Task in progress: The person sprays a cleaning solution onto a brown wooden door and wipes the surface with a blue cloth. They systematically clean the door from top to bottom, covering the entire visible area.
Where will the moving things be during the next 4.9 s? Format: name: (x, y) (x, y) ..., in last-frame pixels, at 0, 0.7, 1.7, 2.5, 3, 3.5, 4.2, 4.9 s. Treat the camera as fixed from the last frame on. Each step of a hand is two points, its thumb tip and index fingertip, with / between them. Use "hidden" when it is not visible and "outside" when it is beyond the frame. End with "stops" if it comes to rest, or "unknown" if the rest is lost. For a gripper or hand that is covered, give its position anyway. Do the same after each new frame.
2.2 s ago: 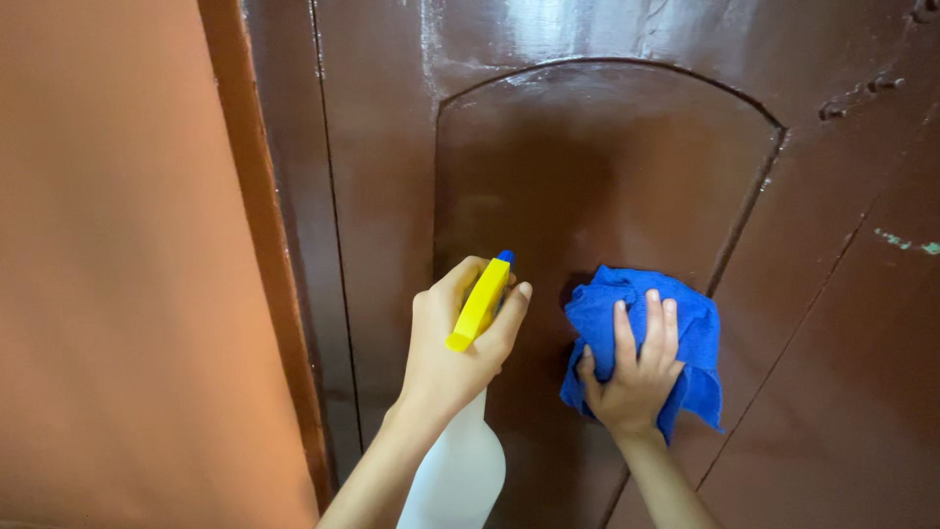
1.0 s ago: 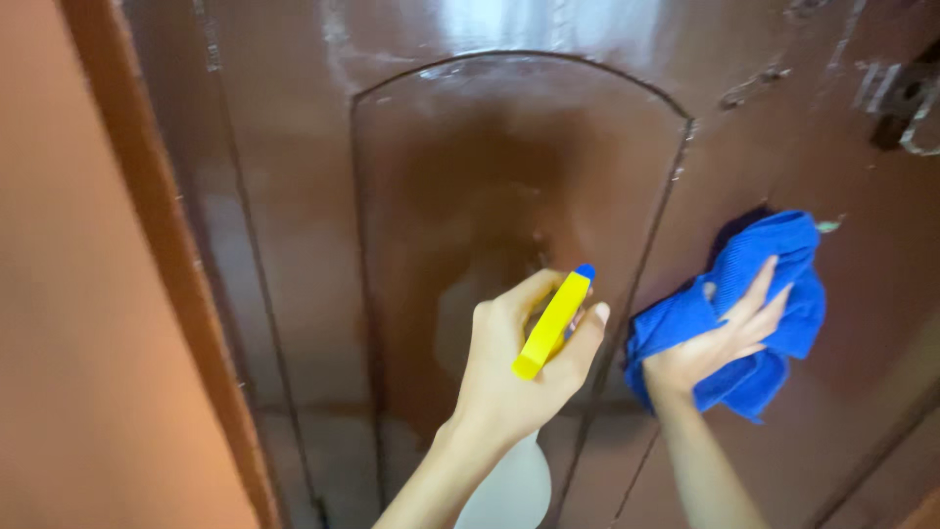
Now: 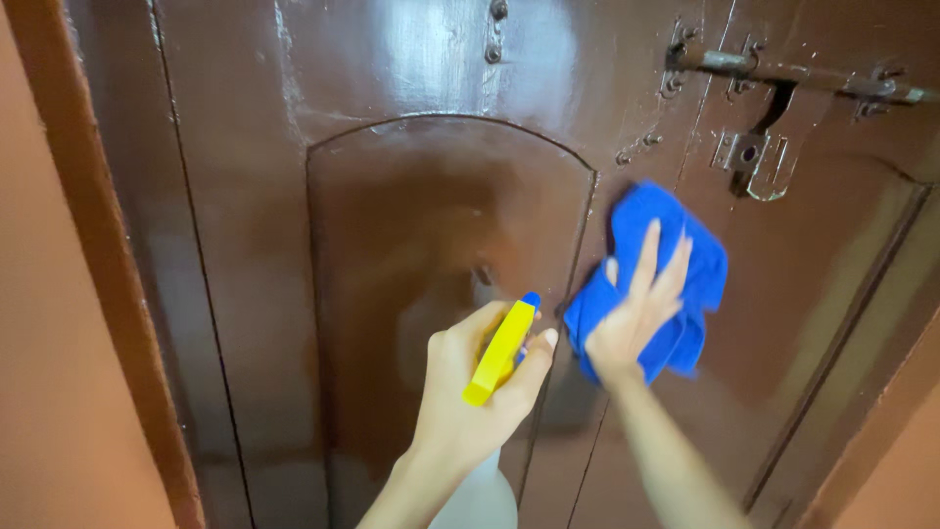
white spray bottle with yellow trigger head: (479, 441) (462, 452) (472, 464) (452, 462) (473, 465) (470, 478) stops
blue cleaning cloth: (649, 284) (652, 272) (618, 361) (646, 252) (624, 380) (652, 281) (628, 373) (601, 455)
left hand: (547, 338)/(533, 326) (528, 346)/(513, 338) (537, 358)/(526, 346) (519, 352)/(506, 337) (542, 352)/(530, 332) (541, 361)/(526, 348) (535, 371)/(521, 360) (538, 373)/(526, 359)
right hand: (608, 261)/(657, 223) (604, 250)/(644, 209) (578, 343)/(614, 308) (600, 230)/(646, 198) (578, 368)/(612, 336) (602, 270)/(637, 229) (575, 365)/(609, 328) (573, 432)/(619, 414)

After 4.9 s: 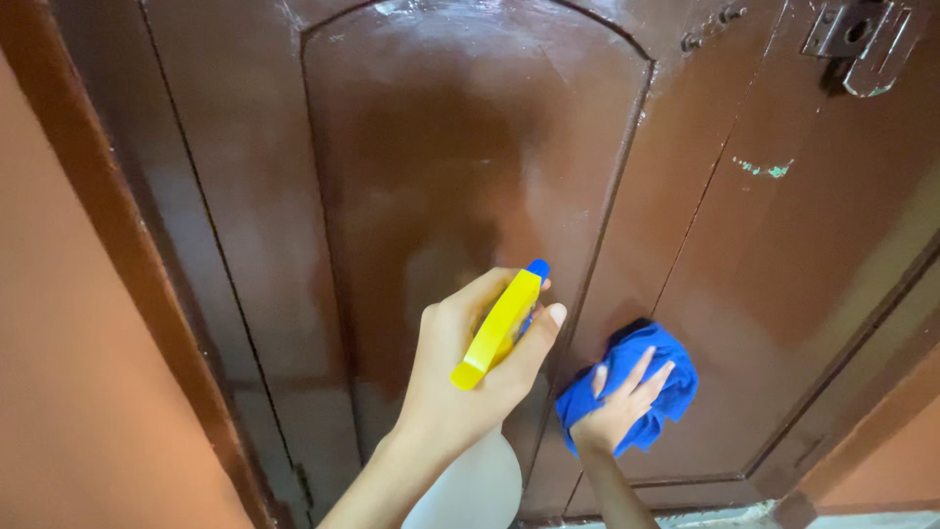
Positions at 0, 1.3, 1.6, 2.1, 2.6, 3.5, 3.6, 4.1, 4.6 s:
white spray bottle with yellow trigger head: (473, 425) (454, 429) (457, 430) (435, 423) (409, 407) (402, 397) (403, 399) (407, 396) (376, 397)
blue cleaning cloth: (630, 389) (711, 242) (655, 341) (633, 349) (605, 208) (486, 238) (487, 235) (572, 176) (593, 125)
left hand: (556, 313)/(544, 296) (531, 320)/(516, 304) (535, 318)/(520, 305) (504, 300)/(489, 287) (469, 269)/(456, 260) (460, 260)/(446, 263) (463, 264)/(450, 265) (477, 255)/(462, 249) (437, 254)/(422, 245)
right hand: (602, 365)/(654, 349) (684, 196)/(766, 189) (630, 303)/(696, 297) (610, 318)/(667, 307) (549, 184)/(611, 136) (460, 282)/(415, 247) (460, 280)/(414, 248) (507, 156)/(556, 95) (528, 102)/(580, 28)

